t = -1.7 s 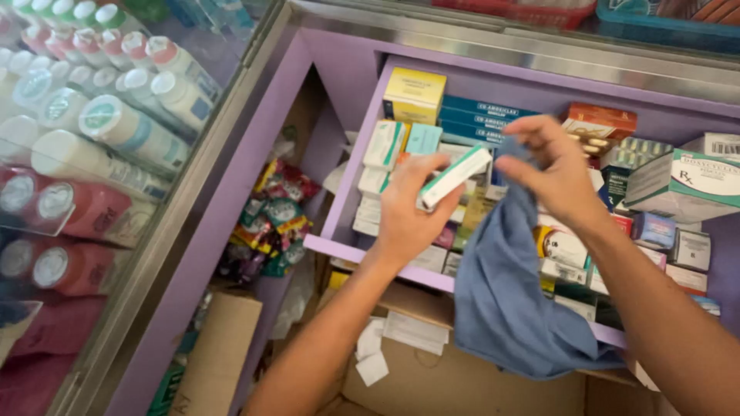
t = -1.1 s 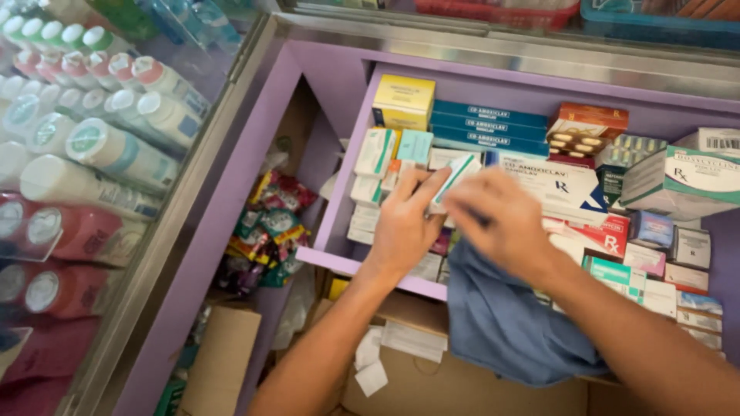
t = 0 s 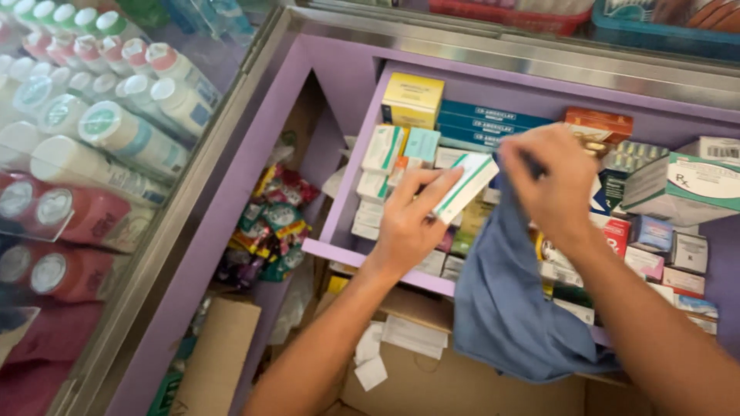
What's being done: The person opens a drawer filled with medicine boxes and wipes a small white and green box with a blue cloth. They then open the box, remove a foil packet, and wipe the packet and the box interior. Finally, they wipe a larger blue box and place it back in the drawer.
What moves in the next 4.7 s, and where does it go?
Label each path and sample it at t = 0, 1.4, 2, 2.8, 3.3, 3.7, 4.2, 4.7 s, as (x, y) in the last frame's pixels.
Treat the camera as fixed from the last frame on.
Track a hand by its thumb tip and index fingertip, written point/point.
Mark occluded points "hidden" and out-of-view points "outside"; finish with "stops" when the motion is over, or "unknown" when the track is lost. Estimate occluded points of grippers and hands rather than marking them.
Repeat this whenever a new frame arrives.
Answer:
blue cloth: (509, 300) (514, 315) (512, 310) (510, 320) (512, 308) (512, 306) (506, 318) (510, 296)
small white and green medicine box: (466, 186) (467, 180) (465, 192) (465, 195) (467, 192) (468, 192) (468, 195) (447, 189)
left hand: (449, 202)/(456, 170) (472, 214)/(453, 160) (476, 223)/(460, 169) (474, 228)/(462, 172) (479, 216)/(461, 167) (478, 220)/(463, 167) (471, 229)/(463, 170) (436, 202)/(432, 175)
right hand: (504, 150)/(509, 149) (470, 201)/(470, 180) (480, 190)/(487, 165) (466, 212)/(467, 194) (488, 175)/(492, 157) (492, 181)/(493, 166) (471, 210)/(471, 194) (537, 147)/(549, 128)

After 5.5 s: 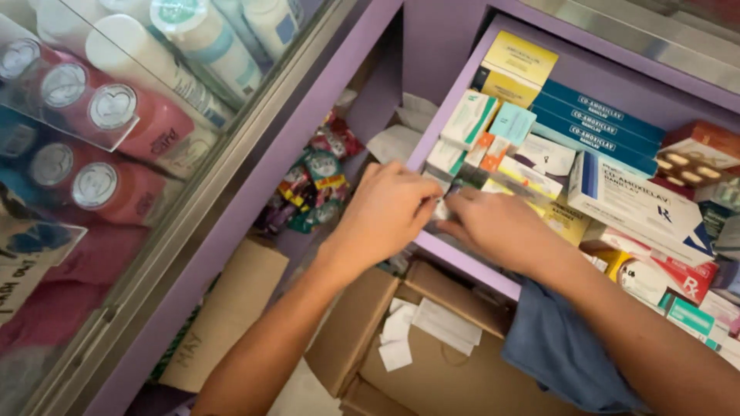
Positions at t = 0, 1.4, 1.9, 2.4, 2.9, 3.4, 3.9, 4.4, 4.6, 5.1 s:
blue cloth: (561, 352) (617, 319) (629, 323) (643, 337) (623, 344) (620, 356) (618, 362) (642, 349) (638, 367) (637, 359)
small white and green medicine box: (468, 118) (468, 118) (495, 147) (524, 180) (537, 188) (532, 187) (543, 185) (544, 183) (557, 186) (544, 190)
left hand: (431, 205)/(436, 199) (526, 168)/(508, 139) (524, 138)/(535, 100) (597, 202)/(595, 161) (560, 169)/(589, 166) (556, 176)/(584, 171) (551, 178)/(569, 176) (593, 210)/(613, 164) (580, 223)/(625, 170) (586, 217)/(608, 176)
right hand: (440, 230)/(457, 213) (658, 205)/(719, 163) (656, 189)/(686, 151) (647, 196)/(680, 171) (604, 205)/(614, 188) (600, 209)/(608, 194) (594, 229)/(594, 209) (643, 208)/(650, 191) (612, 235)/(609, 215) (616, 222)/(618, 203)

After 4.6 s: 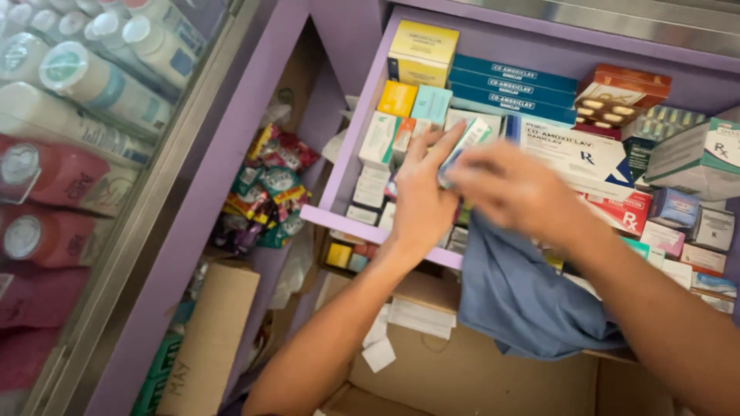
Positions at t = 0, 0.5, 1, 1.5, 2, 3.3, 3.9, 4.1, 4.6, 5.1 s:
blue cloth: (518, 295) (517, 288) (513, 266) (513, 272) (512, 260) (514, 282) (515, 287) (518, 281) stops
small white and green medicine box: (465, 150) (454, 158) (458, 154) (478, 154) (461, 129) (456, 133) (468, 142) (466, 142) (472, 140) (456, 139)
left hand: (451, 180)/(461, 123) (456, 172)/(458, 131) (458, 167)/(457, 123) (471, 180)/(455, 114) (466, 163)/(434, 117) (461, 169)/(434, 119) (468, 179)/(452, 125) (474, 175)/(451, 125) (472, 175)/(455, 124) (463, 171)/(438, 124)
right hand: (475, 183)/(461, 166) (475, 171)/(464, 154) (506, 126)/(504, 108) (507, 129)/(499, 116) (541, 104)/(539, 94) (473, 162)/(462, 146) (472, 171)/(462, 152) (484, 150)/(478, 132) (509, 124)/(507, 107) (469, 154)/(462, 136)

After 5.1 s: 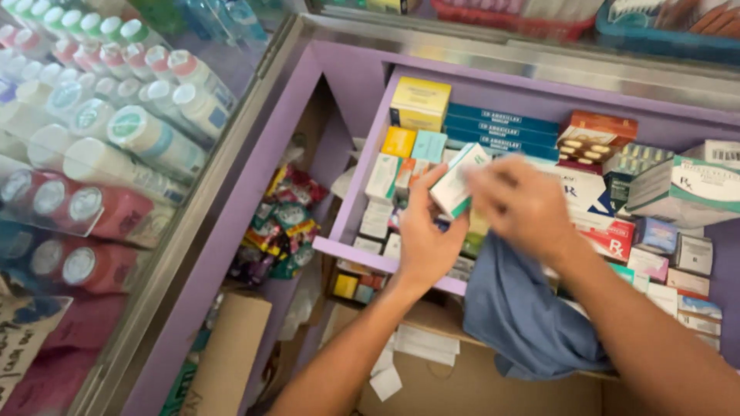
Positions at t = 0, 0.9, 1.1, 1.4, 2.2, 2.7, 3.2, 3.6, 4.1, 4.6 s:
blue cloth: (523, 312) (525, 305) (525, 305) (523, 302) (521, 310) (520, 321) (523, 328) (524, 320) stops
small white and green medicine box: (460, 180) (460, 186) (466, 191) (472, 197) (459, 210) (456, 211) (460, 216) stops
left hand: (467, 208)/(443, 167) (456, 214)/(442, 170) (468, 212)/(450, 175) (494, 219)/(454, 164) (466, 217)/(466, 189) (466, 216)/(465, 193) stops
right hand: (472, 194)/(465, 178) (500, 175)/(500, 156) (500, 180)/(498, 163) (508, 178)/(505, 161) (480, 212)/(477, 200) (470, 226)/(463, 217) (475, 229)/(468, 221) (478, 234)/(469, 224) (476, 227)/(472, 220) (478, 221)/(471, 213)

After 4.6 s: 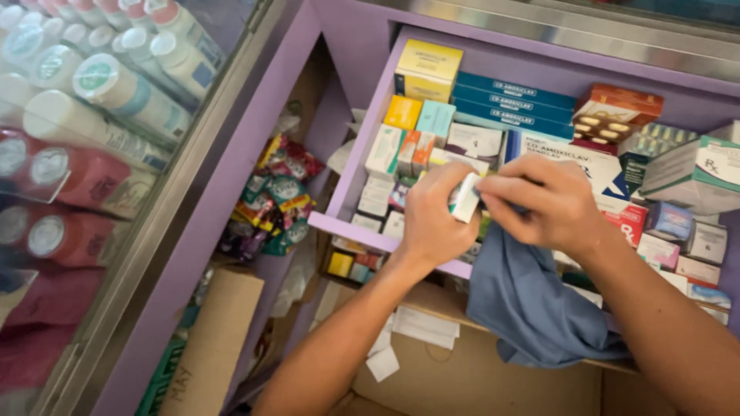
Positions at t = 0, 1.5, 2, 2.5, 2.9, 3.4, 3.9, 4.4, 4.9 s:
small white and green medicine box: (465, 196) (466, 196) (468, 199) (466, 198) (462, 196) (465, 197) (467, 200) (450, 171) (453, 187)
left hand: (473, 197)/(473, 175) (470, 199)/(475, 181) (474, 201)/(478, 181) (480, 198)/(477, 180) (474, 197)/(475, 179) (480, 206)/(474, 187) (481, 202)/(480, 183) (464, 167)/(459, 151) (440, 155)/(454, 149)
right hand: (487, 201)/(481, 191) (517, 173)/(515, 165) (513, 166)/(517, 156) (486, 210)/(478, 198) (490, 201)/(480, 191) (473, 217)/(469, 207) (479, 211)/(478, 204) (510, 156)/(513, 146) (464, 217)/(464, 203)

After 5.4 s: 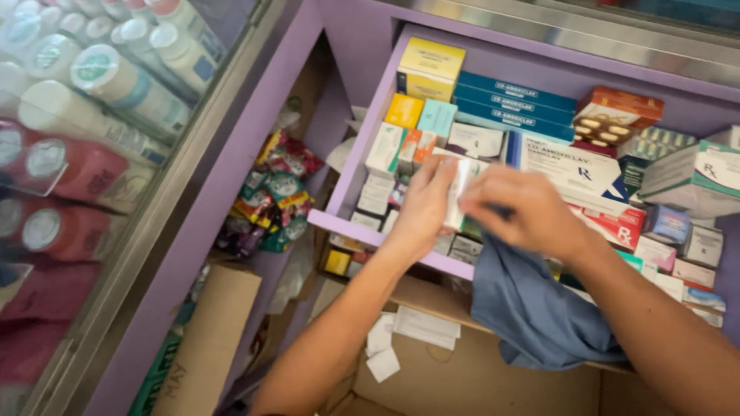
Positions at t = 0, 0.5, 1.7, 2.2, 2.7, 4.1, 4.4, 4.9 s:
blue cloth: (532, 306) (528, 292) (536, 295) stops
small white and green medicine box: (461, 192) (461, 199) (505, 180) stops
left hand: (449, 162)/(460, 169) (459, 166)/(471, 178) (494, 199)/(495, 161) (490, 196)/(496, 157) (491, 199)/(496, 165) (483, 193)/(490, 161) stops
right hand: (469, 215)/(470, 205) (479, 194)/(477, 182) (525, 169)/(504, 155) stops

